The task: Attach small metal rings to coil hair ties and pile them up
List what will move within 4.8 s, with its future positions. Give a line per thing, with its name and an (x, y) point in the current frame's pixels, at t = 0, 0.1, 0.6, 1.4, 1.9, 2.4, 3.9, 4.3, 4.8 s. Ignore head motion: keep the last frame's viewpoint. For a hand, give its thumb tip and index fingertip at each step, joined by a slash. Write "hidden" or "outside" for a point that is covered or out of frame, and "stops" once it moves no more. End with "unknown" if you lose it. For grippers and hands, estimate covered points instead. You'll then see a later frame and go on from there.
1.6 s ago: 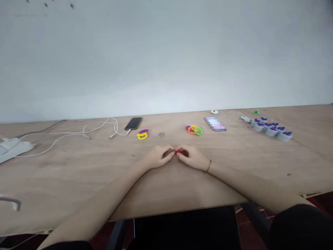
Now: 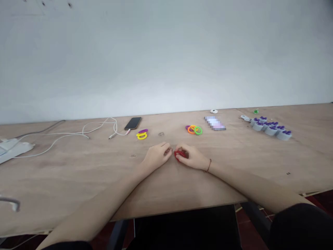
red coil hair tie: (181, 155) (181, 155) (180, 154) (179, 154) (182, 153) (182, 149) (181, 151) (182, 151) (187, 140)
left hand: (170, 150)/(169, 154) (170, 150)/(168, 154) (173, 150)/(177, 147) (171, 148)/(173, 148) (171, 149)/(176, 147) (171, 150)/(172, 150) (176, 151)/(175, 149) (174, 148)/(178, 147) (175, 154)/(178, 149)
right hand: (179, 156)/(175, 153) (179, 156)/(175, 154) (180, 152)/(177, 150) (180, 150)/(176, 150) (178, 152)/(175, 154) (178, 150)/(176, 149) (180, 147)/(181, 146) (181, 147)/(180, 146) (188, 137)/(187, 135)

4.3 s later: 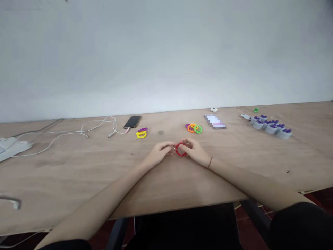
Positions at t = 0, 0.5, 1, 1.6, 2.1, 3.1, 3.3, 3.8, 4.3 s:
red coil hair tie: (181, 149) (186, 139) (191, 130) stops
small metal ring: (161, 133) (161, 133) (161, 133) (161, 133) (159, 133) (170, 143) (170, 142) (168, 141) (136, 127)
left hand: (173, 146)/(177, 146) (174, 153)/(177, 147) (173, 153)/(176, 149) (173, 155)/(176, 150) (173, 154)/(175, 151) (172, 146)/(172, 140) (172, 145)/(172, 140) (169, 143)/(170, 138) (138, 129)/(139, 126)
right hand: (180, 146)/(179, 145) (188, 135)/(186, 133) (194, 128)/(191, 127) (167, 134)/(162, 133) (163, 133)/(162, 133) (175, 148)/(171, 147) (174, 147)/(172, 146) (173, 146)/(171, 145) (146, 147)/(144, 141)

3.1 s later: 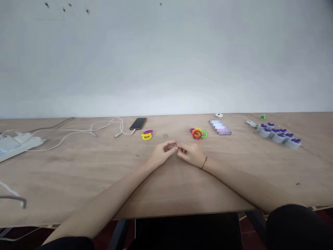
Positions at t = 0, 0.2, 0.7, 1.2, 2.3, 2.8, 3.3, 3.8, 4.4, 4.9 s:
yellow coil hair tie: (146, 135) (146, 135) (146, 135) (146, 135) (185, 151) (181, 150) (182, 150) (182, 151) (179, 155) (182, 153)
small metal ring: (176, 145) (177, 145) (174, 144) (145, 128) (174, 148) (174, 150) (175, 151) (176, 151) (174, 147) (175, 148)
left hand: (177, 148)/(178, 143) (178, 148)/(178, 143) (174, 146)/(175, 141) (145, 130)/(146, 127) (171, 153)/(175, 143) (173, 155)/(177, 143) (174, 156)/(179, 144) (175, 154)/(178, 150) (173, 147)/(174, 147) (173, 149)/(173, 151)
right hand: (180, 151)/(176, 150) (180, 150)/(177, 149) (178, 149)/(176, 148) (151, 148)/(150, 142) (180, 153)/(181, 149) (180, 153)/(176, 149) (181, 153)/(176, 149) (181, 153)/(177, 149) (179, 155)/(176, 151) (181, 151)/(178, 148)

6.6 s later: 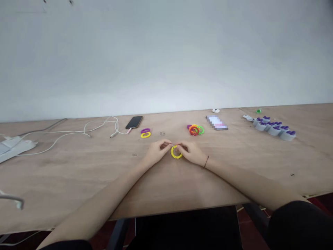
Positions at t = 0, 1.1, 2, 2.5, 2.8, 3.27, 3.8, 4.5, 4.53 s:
yellow coil hair tie: (177, 152) (185, 133) (198, 127) stops
small metal ring: (162, 133) (162, 133) (162, 133) (162, 133) (163, 134) (166, 139) (166, 143) (169, 141) (169, 141)
left hand: (172, 145)/(172, 145) (171, 147)/(173, 142) (171, 152)/(175, 152) (171, 152)/(174, 152) (169, 149)/(172, 149) (162, 143)/(167, 137) (166, 142)/(168, 144) (170, 143)/(172, 142) (170, 143)/(172, 141)
right hand: (179, 147)/(174, 147) (188, 131)/(187, 130) (174, 130)/(171, 130) (168, 135)/(167, 136) (170, 136)/(167, 136) (170, 141)/(169, 141) (170, 147)/(167, 147) (171, 145)/(171, 146) (171, 145)/(171, 146)

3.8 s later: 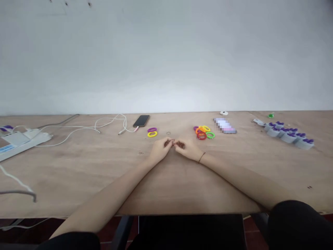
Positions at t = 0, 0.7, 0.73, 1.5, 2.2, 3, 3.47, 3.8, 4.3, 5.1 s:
yellow coil hair tie: (152, 134) (152, 134) (152, 134) (152, 134) (190, 149) (186, 149) (185, 150) (186, 152) (187, 153) (188, 155)
small metal ring: (173, 142) (177, 141) (177, 141) (149, 128) (176, 146) (179, 149) (180, 149) (180, 150) (182, 151) (183, 148)
left hand: (172, 142)/(175, 144) (177, 143)/(179, 142) (177, 142)/(179, 141) (151, 130)/(152, 128) (174, 151)/(178, 143) (176, 153)/(177, 146) (178, 155)/(178, 148) (178, 156)/(180, 150) (179, 156)/(181, 153) (180, 148)/(183, 147)
right hand: (176, 147)/(173, 147) (178, 145)/(177, 146) (177, 145)/(177, 146) (153, 145)/(152, 135) (186, 153)/(187, 144) (185, 151)/(181, 149) (185, 152)/(180, 150) (185, 154)/(180, 152) (187, 156)/(182, 154) (185, 153)/(183, 152)

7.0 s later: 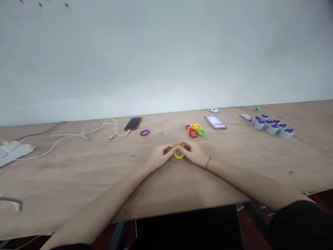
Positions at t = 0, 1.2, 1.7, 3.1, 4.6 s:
yellow coil hair tie: (179, 152) (198, 130) stops
small metal ring: (161, 134) (162, 133) (170, 134) (179, 142) (147, 135)
left hand: (175, 149)/(178, 150) (165, 133)/(165, 134) (171, 138)/(173, 135) (177, 142)/(181, 141) (166, 137)/(166, 131)
right hand: (179, 147)/(177, 147) (187, 142)/(183, 140) (186, 144)/(182, 142) (181, 146)/(178, 147) (169, 150)/(165, 146)

